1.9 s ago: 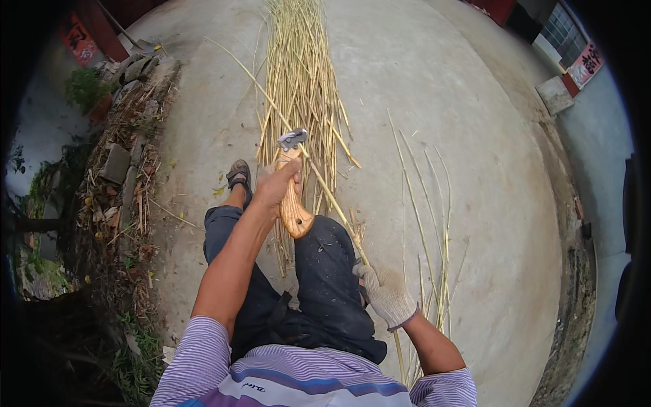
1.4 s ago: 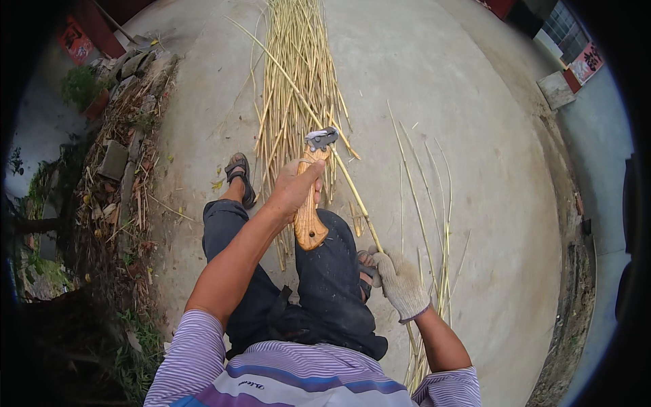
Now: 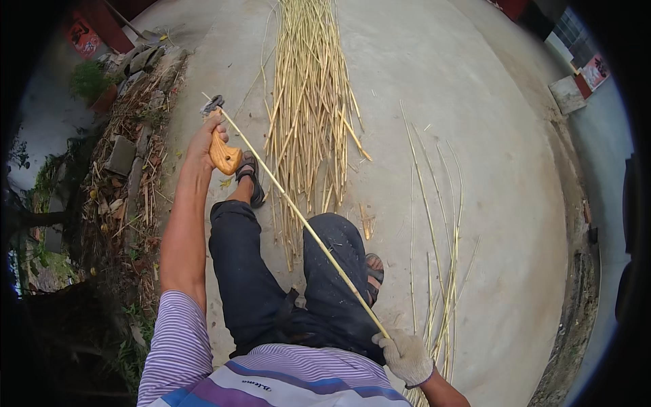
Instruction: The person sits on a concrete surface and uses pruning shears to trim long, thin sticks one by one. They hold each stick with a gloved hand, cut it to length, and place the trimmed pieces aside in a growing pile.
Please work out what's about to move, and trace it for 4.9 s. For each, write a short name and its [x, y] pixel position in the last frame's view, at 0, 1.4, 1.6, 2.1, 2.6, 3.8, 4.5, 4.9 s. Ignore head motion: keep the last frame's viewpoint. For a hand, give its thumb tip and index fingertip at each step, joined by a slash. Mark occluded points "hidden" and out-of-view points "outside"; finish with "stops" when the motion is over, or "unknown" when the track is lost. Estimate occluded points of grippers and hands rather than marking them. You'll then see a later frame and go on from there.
wooden-handled cutting tool: [219, 136] [293, 176] [296, 187] [279, 185] [273, 179] [279, 188] stops
long thin bamboo stick: [325, 252] [413, 259] [418, 255] [412, 237] hidden hidden hidden hidden
long thin bamboo stick: hidden hidden hidden hidden [335, 120] [359, 110] [354, 110] [378, 112]
left hand: [221, 115]/[222, 117] [303, 157]/[303, 164] [303, 166]/[302, 174] [286, 165]/[285, 173] [279, 164]/[281, 174] [286, 168]/[286, 176] stops
right hand: [385, 339]/[378, 337] [409, 259]/[407, 262] [415, 254]/[413, 257] [404, 241]/[407, 243] [342, 195]/[347, 198] [377, 203]/[378, 205] [374, 199]/[374, 207] [396, 211]/[390, 220]

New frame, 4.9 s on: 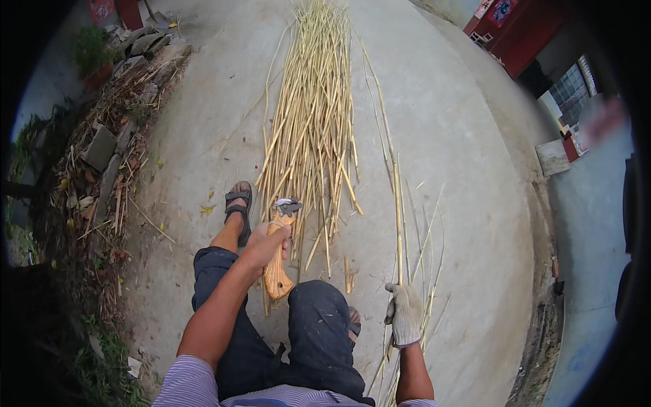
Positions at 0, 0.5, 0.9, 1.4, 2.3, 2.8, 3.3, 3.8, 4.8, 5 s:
wooden-handled cutting tool: [278, 247] [268, 258] [278, 362] [278, 393] [268, 386] [272, 381] [277, 377] [284, 380] [320, 306] [295, 284]
long thin bamboo stick: [396, 183] [426, 193] [396, 223] [353, 222] [400, 175] [434, 168] [395, 240] [414, 226] [369, 184] [315, 185]
left hand: [288, 228]/[287, 233] [279, 240]/[276, 247] [296, 358]/[289, 354] [296, 391]/[289, 391] [290, 390]/[278, 381] [291, 389]/[278, 374] [293, 387]/[282, 370] [294, 393]/[282, 373] [343, 306]/[329, 295] [309, 267]/[299, 265]
right hand: [397, 287]/[387, 292] [411, 319]/[395, 318] [390, 276]/[372, 273] [356, 252]/[341, 263] [367, 242]/[349, 247] [378, 250]/[359, 242] [373, 259]/[355, 248] [418, 233]/[383, 226] [350, 317]/[345, 304] [339, 326]/[340, 318]

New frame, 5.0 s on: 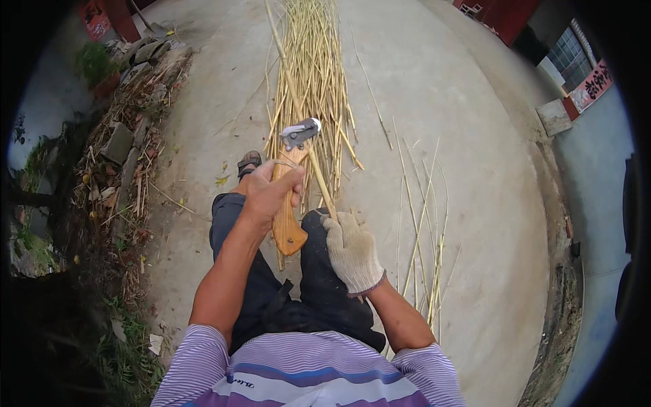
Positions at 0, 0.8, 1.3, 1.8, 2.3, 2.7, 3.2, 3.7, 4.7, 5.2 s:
wooden-handled cutting tool: [289, 185] [305, 194] [277, 166] [263, 149] [330, 202] [252, 141] [352, 233] [328, 183] [187, 127] [265, 184]
long thin bamboo stick: [298, 107] [316, 149] [324, 199] [327, 210] [366, 209] [326, 246] [379, 233] [375, 253] [384, 270] [430, 257]
left hand: [298, 166]/[292, 171] [307, 169]/[304, 174] [286, 144]/[284, 151] [267, 128]/[267, 134] [340, 176]/[338, 184] [264, 123]/[264, 128] [364, 208]/[359, 216] [339, 161]/[337, 170] [191, 106]/[193, 108] [276, 162]/[273, 171]
right hand: [331, 226]/[333, 224] [350, 223]/[351, 226] [395, 320]/[396, 317] [384, 318]/[382, 318] [382, 253]/[377, 253] [398, 363]/[398, 360] [384, 259]/[375, 263] [390, 311]/[384, 311] [412, 343]/[409, 341] [432, 263]/[435, 269]

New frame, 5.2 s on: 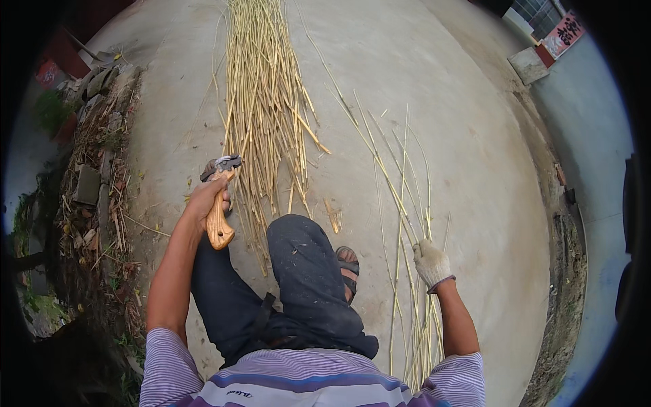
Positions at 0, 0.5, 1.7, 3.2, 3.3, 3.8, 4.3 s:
wooden-handled cutting tool: [218, 201] [230, 202] [216, 153] [232, 203] [235, 200] [243, 197] [268, 275]
long thin bamboo stick: [415, 239] [428, 241] hidden hidden hidden hidden hidden
shorter thin bamboo stick: [334, 79] [334, 79] [307, 70] [303, 98] [306, 99] [284, 75] [306, 98]
left hand: [224, 176]/[223, 186] [237, 177]/[237, 187] [217, 144]/[218, 159] [242, 186]/[241, 195] [244, 184]/[243, 195] [249, 178]/[248, 187] [283, 276]/[271, 266]
right hand: [418, 247]/[422, 252] [430, 239]/[433, 242] [351, 134]/[356, 131] [342, 211]/[347, 212] [342, 212]/[347, 213] [337, 182]/[334, 190] [315, 156]/[313, 166]

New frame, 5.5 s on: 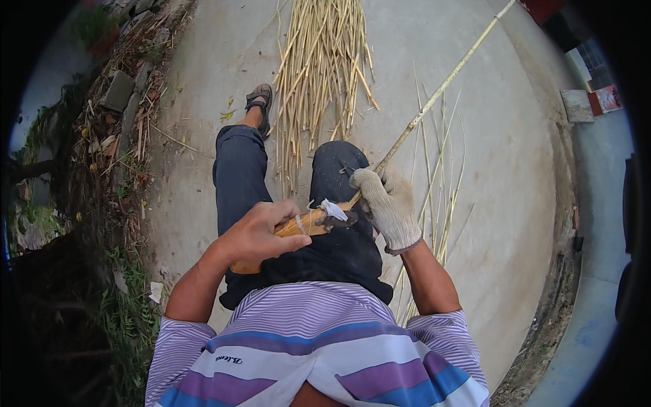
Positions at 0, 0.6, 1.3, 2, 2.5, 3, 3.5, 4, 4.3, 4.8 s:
wooden-handled cutting tool: [295, 230] [300, 230] [303, 182] [319, 128] [249, 96] [281, 127] [215, 111] [298, 163] [193, 109] [180, 97]
shorter thin bamboo stick: [435, 97] [445, 84] [461, 69] [358, 60] [302, 121] [323, 130] [298, 169] [333, 147] [299, 189] [402, 178]
left hand: [307, 243]/[296, 224] [313, 241]/[300, 221] [317, 196]/[303, 175] [345, 118]/[329, 121] [259, 72]/[257, 80] [293, 101]/[289, 110] [226, 84]/[226, 91] [315, 139]/[310, 146] [196, 83]/[197, 88] [186, 75]/[187, 82]
right hand: [357, 175]/[360, 185] [441, 93]/[417, 89] [478, 49]/[450, 48] [368, 133]/[359, 126] [364, 229]/[369, 228] [355, 186]/[346, 194] [380, 267]/[378, 261] [340, 161]/[333, 174] [368, 261]/[366, 265] [432, 240]/[433, 236]

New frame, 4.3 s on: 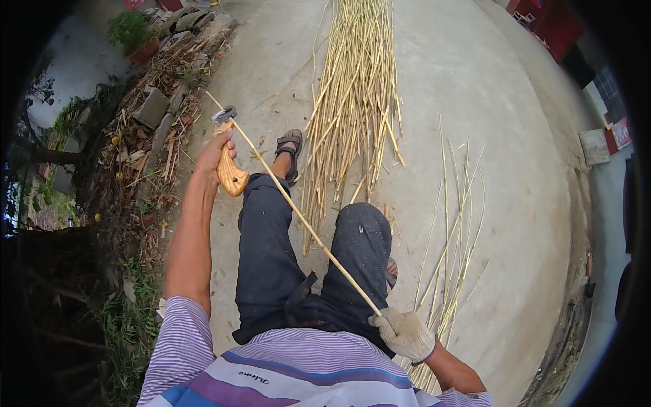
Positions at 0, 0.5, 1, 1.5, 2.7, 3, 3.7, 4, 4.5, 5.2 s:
wooden-handled cutting tool: [226, 153] [214, 138] [307, 171] [325, 194] [296, 144] [297, 143] [307, 147] [308, 153] [302, 153] [302, 162]
shorter thin bamboo stick: [320, 242] [420, 238] [419, 309] [424, 340] hidden hidden hidden hidden hidden hidden
curved thin bamboo stick: hidden hidden hidden hidden hidden [364, 89] [370, 73] [386, 71] [431, 78] [474, 158]
left hand: [231, 127]/[231, 132] [222, 117]/[222, 124] [321, 158]/[322, 162] [340, 183]/[338, 189] [305, 128]/[302, 135] [307, 135]/[302, 141] [316, 143]/[310, 148] [319, 145]/[312, 149] [312, 137]/[307, 141] [313, 143]/[311, 151]
right hand: [377, 320]/[376, 322] [441, 301]/[443, 298] [427, 326]/[427, 326] outside [391, 221]/[390, 221] [376, 198]/[379, 200] [377, 165]/[379, 175] [405, 175]/[402, 179] [449, 244]/[448, 245] [449, 283]/[439, 287]

